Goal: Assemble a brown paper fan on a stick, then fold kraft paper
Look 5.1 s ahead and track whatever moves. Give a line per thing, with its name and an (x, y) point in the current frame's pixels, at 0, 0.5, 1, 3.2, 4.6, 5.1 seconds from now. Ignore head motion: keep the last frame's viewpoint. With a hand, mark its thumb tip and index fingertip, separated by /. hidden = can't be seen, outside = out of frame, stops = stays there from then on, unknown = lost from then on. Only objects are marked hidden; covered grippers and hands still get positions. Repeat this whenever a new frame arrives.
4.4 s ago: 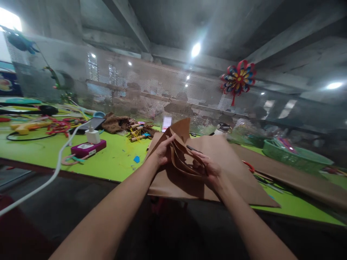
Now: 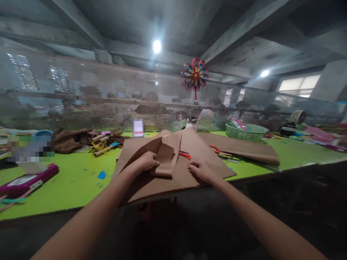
folded kraft paper strip: (164, 160) (169, 163) (171, 160) (169, 171) (181, 157) (181, 220)
left hand: (159, 165)/(157, 165) (167, 162)/(164, 160) unknown
right hand: (190, 165)/(188, 170) (184, 171)/(182, 171) (180, 154)/(179, 154) (176, 150)/(175, 150) (197, 144)/(195, 144) (197, 259)/(185, 259)

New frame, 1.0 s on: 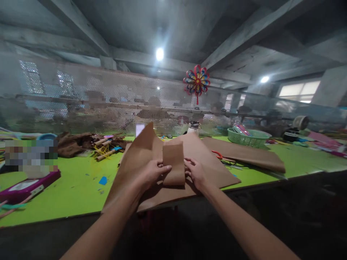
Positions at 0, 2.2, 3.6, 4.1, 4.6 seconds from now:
folded kraft paper strip: (174, 165) (173, 176) (186, 163) (187, 230) (182, 225)
right hand: (183, 159)/(182, 159) (180, 155)/(179, 155) (203, 150)/(200, 150) outside outside

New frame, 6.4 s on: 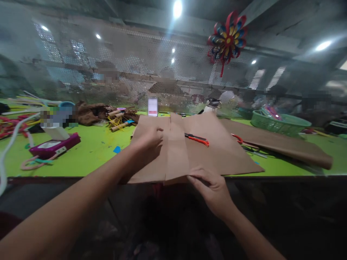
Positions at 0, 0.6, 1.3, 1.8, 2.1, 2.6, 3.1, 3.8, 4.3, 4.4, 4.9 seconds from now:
left hand: (167, 137)/(171, 130) (167, 172)/(166, 183) (164, 173)/(173, 167) (164, 173)/(174, 168) (164, 176)/(174, 166) (167, 176)/(176, 166) (170, 179)/(176, 167) (170, 182)/(175, 167) (172, 177)/(174, 167) (172, 174)/(175, 168) (167, 159)/(171, 158)
right hand: (191, 178)/(187, 180) (187, 152)/(188, 158) (181, 151)/(183, 155) (183, 151)/(185, 155) (183, 151)/(184, 155) (182, 151)/(183, 155) (185, 148)/(185, 146) (184, 192)/(176, 167) (196, 189)/(188, 168) (192, 184)/(186, 166) (189, 169)/(182, 168)

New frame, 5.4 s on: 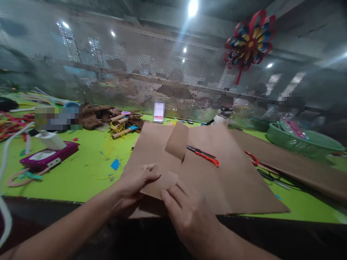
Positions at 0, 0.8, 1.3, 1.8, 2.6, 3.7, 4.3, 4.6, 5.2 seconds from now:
folded kraft paper strip: (164, 181) (163, 168) (162, 175) (161, 177) (160, 183) (152, 199) (228, 144) (255, 138) (184, 204)
orange utility knife: (204, 156) (204, 155) (210, 165) (214, 179) (206, 180) (217, 187) stops
left hand: (166, 174)/(166, 170) (161, 164)/(164, 165) (161, 166)/(165, 160) (161, 164)/(166, 159) (164, 163)/(168, 157) (166, 159)/(172, 159) (162, 150)/(163, 152) (161, 148)/(163, 148) (179, 146)/(179, 145)
right hand: (168, 206)/(159, 200) (208, 160)/(207, 156) (215, 169)/(218, 170) (223, 184)/(218, 183) (191, 161)/(185, 157) (172, 199)/(160, 191) (233, 147)/(232, 159) (233, 165)/(219, 161) (195, 215)/(184, 213)

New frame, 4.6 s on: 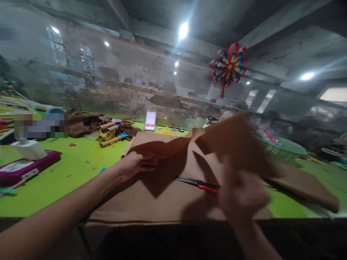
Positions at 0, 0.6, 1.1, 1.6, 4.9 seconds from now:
folded kraft paper strip: (233, 144) (175, 210) (175, 232) (170, 222) (174, 191)
left hand: (153, 156)/(155, 156) (170, 154)/(170, 153) (168, 169)/(168, 168) (164, 190)/(166, 188) (171, 190)/(176, 179)
right hand: (218, 169)/(206, 165) (186, 221)/(175, 220) (193, 235)/(179, 225) (190, 225)/(174, 218) (187, 183)/(178, 183)

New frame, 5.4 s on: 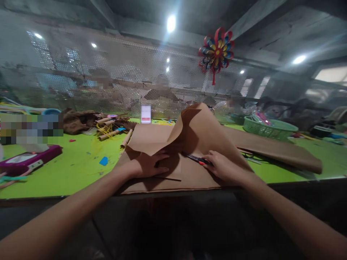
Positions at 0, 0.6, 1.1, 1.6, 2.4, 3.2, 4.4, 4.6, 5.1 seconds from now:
orange utility knife: (200, 161) (198, 162) (198, 177) (197, 182) (198, 186) (189, 185) (178, 187) (177, 192) (199, 154)
right hand: (205, 164)/(204, 164) (205, 164)/(201, 164) (204, 179)/(195, 178) (203, 185)/(196, 183) (208, 191)/(202, 192) (196, 187)/(190, 187) (183, 189)/(178, 189) (191, 199)/(182, 195) (204, 156)/(203, 154)

